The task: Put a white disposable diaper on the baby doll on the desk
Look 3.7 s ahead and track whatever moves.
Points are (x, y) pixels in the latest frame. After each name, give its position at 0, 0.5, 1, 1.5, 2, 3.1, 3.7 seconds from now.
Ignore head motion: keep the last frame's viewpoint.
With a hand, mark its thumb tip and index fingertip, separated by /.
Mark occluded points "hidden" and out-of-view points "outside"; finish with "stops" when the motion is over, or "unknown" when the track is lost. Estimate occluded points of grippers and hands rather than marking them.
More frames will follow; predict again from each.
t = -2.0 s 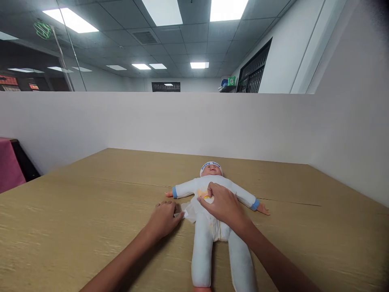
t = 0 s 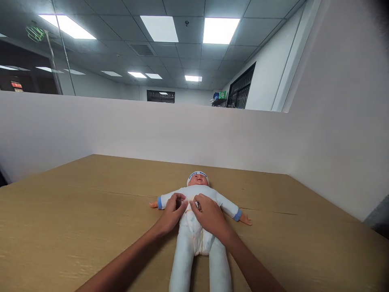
left hand: (188, 199)/(185, 200) (183, 213)/(184, 209) (200, 252)/(189, 248) (197, 249)/(197, 248) (196, 247)/(191, 239) (196, 235)/(194, 238) (177, 207)/(174, 198)
right hand: (192, 201)/(195, 210) (199, 228)/(195, 230) (208, 250)/(211, 256) (209, 257)/(205, 250) (208, 250)/(211, 247) (212, 245)/(215, 249) (229, 211)/(233, 198)

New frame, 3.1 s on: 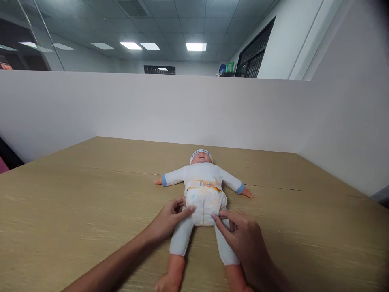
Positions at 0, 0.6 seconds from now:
left hand: (197, 207)/(196, 210) (180, 183)/(176, 176)
right hand: (213, 216)/(216, 220) (231, 187)/(236, 175)

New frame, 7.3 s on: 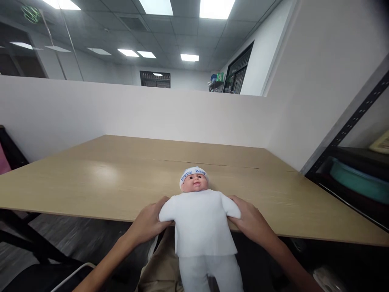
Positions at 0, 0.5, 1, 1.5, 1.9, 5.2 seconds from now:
baby doll in white outfit: (202, 231) (201, 221) (197, 189) (198, 169) (197, 165) (196, 159)
left hand: (171, 220)/(174, 208) (171, 207)/(168, 201) (176, 178)/(171, 174) (177, 161)/(173, 158) (176, 158)/(174, 155) unknown
right hand: (228, 212)/(224, 206) (229, 211)/(229, 206) (218, 181)/(218, 179) (214, 164)/(216, 163) (212, 162)/(215, 159) unknown

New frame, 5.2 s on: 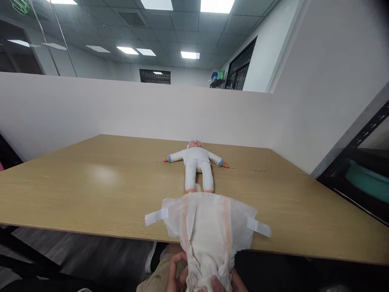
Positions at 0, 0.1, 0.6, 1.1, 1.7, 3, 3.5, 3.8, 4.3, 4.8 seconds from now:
baby doll in white outfit: (198, 161) (198, 161) (198, 161) (198, 161) (197, 161) (193, 150) (194, 150) (196, 153) (195, 159) (195, 159)
white disposable diaper: hidden hidden hidden (202, 230) (201, 231) (197, 185) stops

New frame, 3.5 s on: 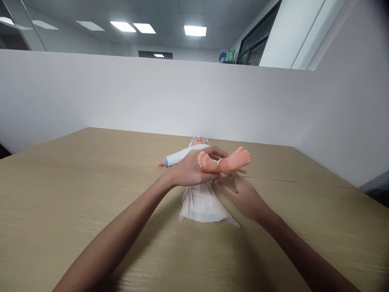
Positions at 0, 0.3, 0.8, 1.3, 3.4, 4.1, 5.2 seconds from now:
baby doll in white outfit: (201, 158) (205, 164) (201, 166) (202, 167) (201, 180) stops
white disposable diaper: (204, 203) (204, 203) (204, 203) (204, 203) (201, 183) (202, 194) (201, 197)
left hand: (223, 178)/(229, 163) (217, 201)/(224, 180) (173, 212)/(191, 204) (172, 208)/(193, 204) (194, 163)/(194, 169) (221, 176)/(218, 174) (222, 191)/(220, 166)

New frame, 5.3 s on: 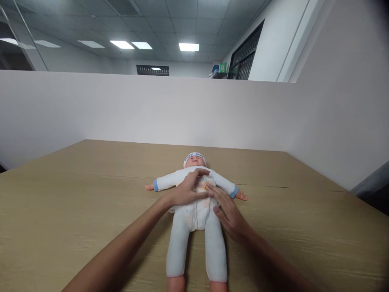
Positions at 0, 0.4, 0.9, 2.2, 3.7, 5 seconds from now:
left hand: (211, 196)/(210, 175) (167, 199)/(163, 197) (165, 190)/(158, 200) (189, 244)/(181, 248) (191, 220)/(183, 208) (186, 211)/(189, 210)
right hand: (212, 209)/(207, 189) (212, 199)/(207, 188) (182, 191)/(190, 191) (206, 234)/(207, 239) (207, 227)/(207, 220) (204, 221)/(206, 223)

